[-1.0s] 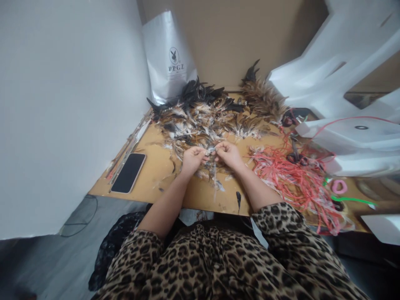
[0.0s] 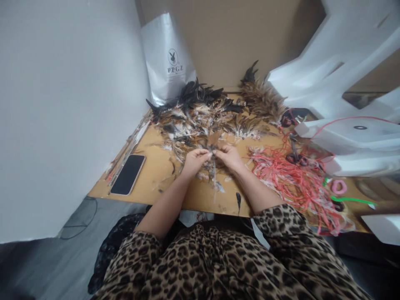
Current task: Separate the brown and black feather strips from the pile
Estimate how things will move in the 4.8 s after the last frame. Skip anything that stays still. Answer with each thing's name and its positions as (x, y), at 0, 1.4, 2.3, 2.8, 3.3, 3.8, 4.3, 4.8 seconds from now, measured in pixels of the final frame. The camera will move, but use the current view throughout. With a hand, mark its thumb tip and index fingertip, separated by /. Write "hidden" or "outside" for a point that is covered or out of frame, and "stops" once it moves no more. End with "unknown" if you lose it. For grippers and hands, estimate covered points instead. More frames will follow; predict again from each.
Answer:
small brown feather bunch: (212, 143) (207, 144) (209, 144) (214, 140) (236, 131) (252, 125) (244, 125) (244, 125)
left hand: (212, 155)/(209, 154) (207, 150)/(203, 152) (210, 156)/(206, 157) (211, 154)/(209, 152) (207, 151)/(207, 151) (206, 151)/(207, 151) (196, 146)/(198, 145) (193, 145)/(194, 144)

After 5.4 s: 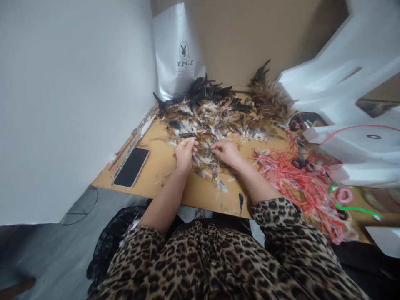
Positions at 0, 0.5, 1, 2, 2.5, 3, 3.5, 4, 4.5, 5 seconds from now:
small brown and white feather bunch: hidden hidden (212, 144) (210, 145) (209, 146) (209, 146) (203, 142) (200, 139) (194, 136) (194, 136)
left hand: (194, 139)/(195, 139) (193, 138)/(194, 139) (197, 140)/(198, 140) (214, 153)/(212, 155) (214, 155)/(213, 159) (214, 155)/(214, 158) (207, 147)/(208, 149) (203, 144)/(204, 145) (194, 138)/(196, 140) (196, 139)/(197, 141)
right hand: (214, 151)/(211, 150) (206, 162)/(207, 161) (213, 147)/(214, 149) (212, 148)/(213, 150) (212, 149)/(214, 152) (211, 149)/(214, 152) (208, 151)/(208, 142) (211, 148)/(210, 142) (207, 150)/(206, 147) (211, 147)/(213, 149)

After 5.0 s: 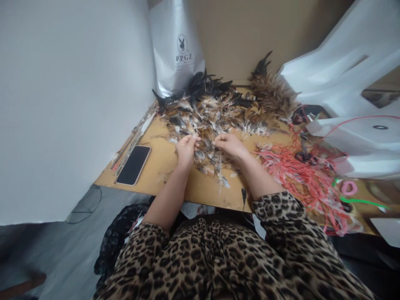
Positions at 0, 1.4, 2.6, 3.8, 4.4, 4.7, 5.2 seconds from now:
small brown and white feather bunch: (196, 132) (207, 137) (210, 140) (209, 138) (199, 133) stops
left hand: (197, 135)/(199, 137) (211, 144)/(211, 147) (212, 147)/(213, 148) (213, 146)/(212, 148) (202, 138)/(201, 139) stops
right hand: (212, 143)/(215, 145) (224, 131)/(225, 134) (227, 135)/(226, 137) (211, 142)/(214, 144) (224, 136)/(223, 138) (218, 139)/(216, 140) (217, 140)/(217, 140)

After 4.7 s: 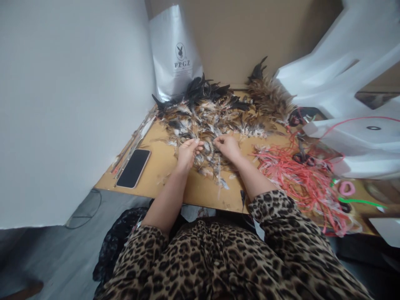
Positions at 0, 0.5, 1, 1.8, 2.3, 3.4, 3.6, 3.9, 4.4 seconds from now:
small brown and white feather bunch: (197, 136) (198, 136) (201, 137) (196, 136) (198, 135) (202, 138) (205, 139) stops
left hand: (200, 141)/(199, 141) (201, 141)/(201, 142) (204, 143)/(204, 144) (200, 141)/(199, 141) (203, 142)/(202, 143) (205, 145)/(204, 145) (207, 146)/(206, 147) stops
right hand: (216, 142)/(214, 143) (215, 142)/(215, 143) (214, 140)/(217, 141) (211, 142)/(216, 145) (212, 140)/(215, 145) (212, 141)/(214, 144) (208, 144)/(212, 146) stops

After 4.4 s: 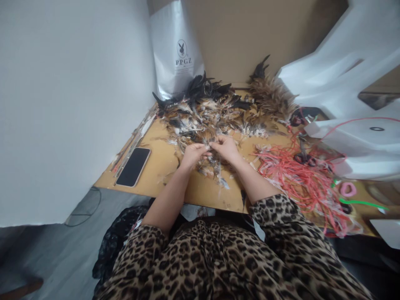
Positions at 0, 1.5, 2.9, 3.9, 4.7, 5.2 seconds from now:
right hand: (211, 143)/(216, 147) (210, 142)/(215, 146) (211, 143)/(212, 145) (212, 138)/(208, 135) (211, 142)/(212, 142) (211, 140)/(211, 140)

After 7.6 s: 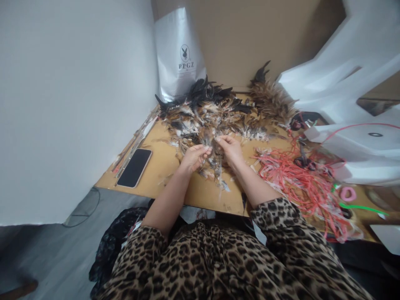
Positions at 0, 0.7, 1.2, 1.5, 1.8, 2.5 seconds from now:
right hand: (217, 139)/(217, 142) (212, 145)/(214, 149) (209, 151)/(207, 143) (208, 151)/(208, 145) (210, 149)/(209, 146) (212, 146)/(215, 149)

